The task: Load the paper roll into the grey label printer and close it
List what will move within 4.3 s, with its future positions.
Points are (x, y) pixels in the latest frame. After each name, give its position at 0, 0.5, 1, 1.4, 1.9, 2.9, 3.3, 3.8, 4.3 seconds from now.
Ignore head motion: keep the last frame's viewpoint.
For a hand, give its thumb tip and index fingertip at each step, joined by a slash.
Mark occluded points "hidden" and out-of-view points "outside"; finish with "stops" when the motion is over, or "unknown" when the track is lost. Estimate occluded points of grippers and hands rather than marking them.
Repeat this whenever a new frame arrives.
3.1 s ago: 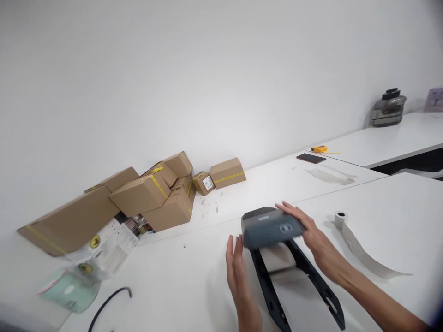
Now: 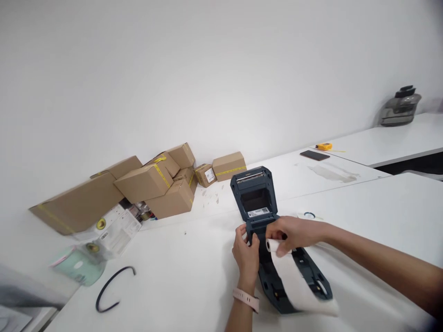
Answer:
grey label printer: (273, 244) (272, 244) (272, 240) (272, 240) (272, 240) (272, 240) (273, 239) (278, 254) (280, 258)
left hand: (253, 235)/(247, 226) (256, 235)/(256, 232) (271, 264)/(270, 245) (283, 277)/(294, 279) (294, 296)/(302, 296) (299, 313)/(309, 324) (302, 318)/(312, 326) (296, 323)/(313, 328) (296, 316)/(280, 282)
right hand: (281, 257)/(274, 245) (273, 250)/(279, 250) unknown

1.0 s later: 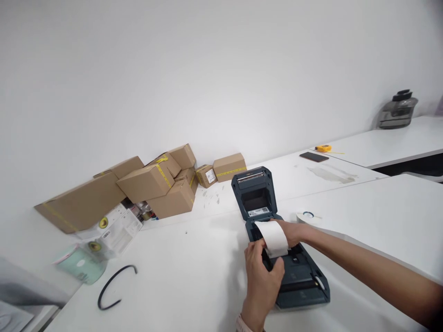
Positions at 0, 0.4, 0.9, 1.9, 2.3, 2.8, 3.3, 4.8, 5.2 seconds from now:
grey label printer: (272, 240) (272, 240) (272, 240) (272, 240) (274, 238) (278, 252) (280, 256) (281, 258) (279, 246)
left hand: (272, 262)/(270, 243) (284, 275)/(294, 277) (294, 292)/(301, 292) (299, 308)/(309, 320) (302, 313)/(311, 322) (296, 317)/(312, 323) (296, 312)/(280, 279) (290, 331)/(273, 291) (243, 236)/(241, 227)

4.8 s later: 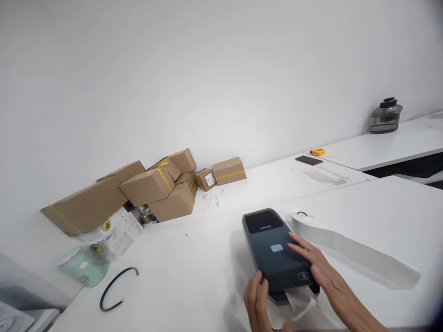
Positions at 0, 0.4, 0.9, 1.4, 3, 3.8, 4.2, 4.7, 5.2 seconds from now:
grey label printer: (276, 253) (274, 242) (265, 235) (267, 238) (268, 236) (268, 238) (268, 238) stops
large white paper roll: (302, 221) (302, 221) (302, 221) (302, 221) (302, 221) (277, 233) (265, 239) stops
small white paper roll: (272, 247) (272, 247) (272, 247) (272, 247) (339, 222) stops
left hand: (282, 315)/(267, 281) (240, 233)/(239, 225) (255, 228)/(244, 221) (257, 233)/(244, 219) (253, 233)/(246, 221) (251, 233)/(246, 222) (250, 233)/(244, 223) (248, 233)/(247, 222) (250, 233)/(253, 228)
right hand: (306, 265)/(288, 245) (289, 215)/(279, 195) (258, 174)/(262, 162) (268, 239)/(267, 249) (334, 203)/(322, 195) unknown

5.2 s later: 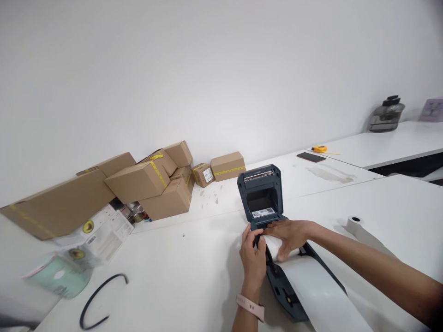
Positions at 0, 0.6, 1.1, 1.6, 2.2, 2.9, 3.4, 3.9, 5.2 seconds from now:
grey label printer: (279, 246) (281, 245) (285, 240) (299, 263) (294, 264) (297, 264) (297, 264) (297, 264) (281, 243)
left hand: (261, 238)/(263, 232) (263, 238)/(264, 230) (311, 329)/(335, 307) outside outside/(298, 303) outside/(286, 320) unknown
right hand: (284, 266)/(260, 236) (276, 167)/(271, 172) (269, 170)/(257, 176) (335, 288)/(310, 267) (342, 314)/(315, 288) (356, 292)/(321, 270) (346, 287)/(316, 266) (316, 286)/(302, 271) (259, 151)/(255, 164)

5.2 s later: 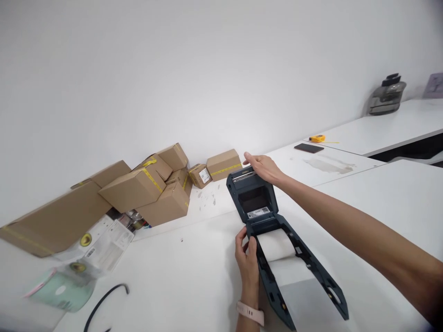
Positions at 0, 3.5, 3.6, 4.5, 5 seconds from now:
left hand: (251, 236)/(247, 228) (260, 237)/(248, 225) (263, 238)/(252, 225) (293, 288)/(298, 282) (312, 328)/(324, 328)
right hand: (245, 152)/(243, 165) (280, 258)/(279, 252) (282, 259)/(278, 250) (277, 258)/(272, 254) (279, 261)/(273, 257)

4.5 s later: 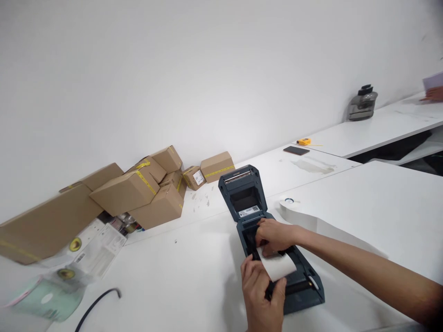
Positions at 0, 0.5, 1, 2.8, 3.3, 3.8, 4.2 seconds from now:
grey label printer: (263, 243) (263, 243) (263, 243) (263, 243) (263, 243) (263, 243) (273, 255)
left hand: (276, 277)/(281, 271) (292, 310)/(302, 310) (291, 312)/(303, 312) unknown
right hand: (265, 252)/(261, 250) (267, 255)/(261, 252) (266, 251)/(267, 251) (321, 290)/(292, 264) (314, 288)/(289, 264) (294, 276)/(278, 263) (315, 264)/(289, 228)

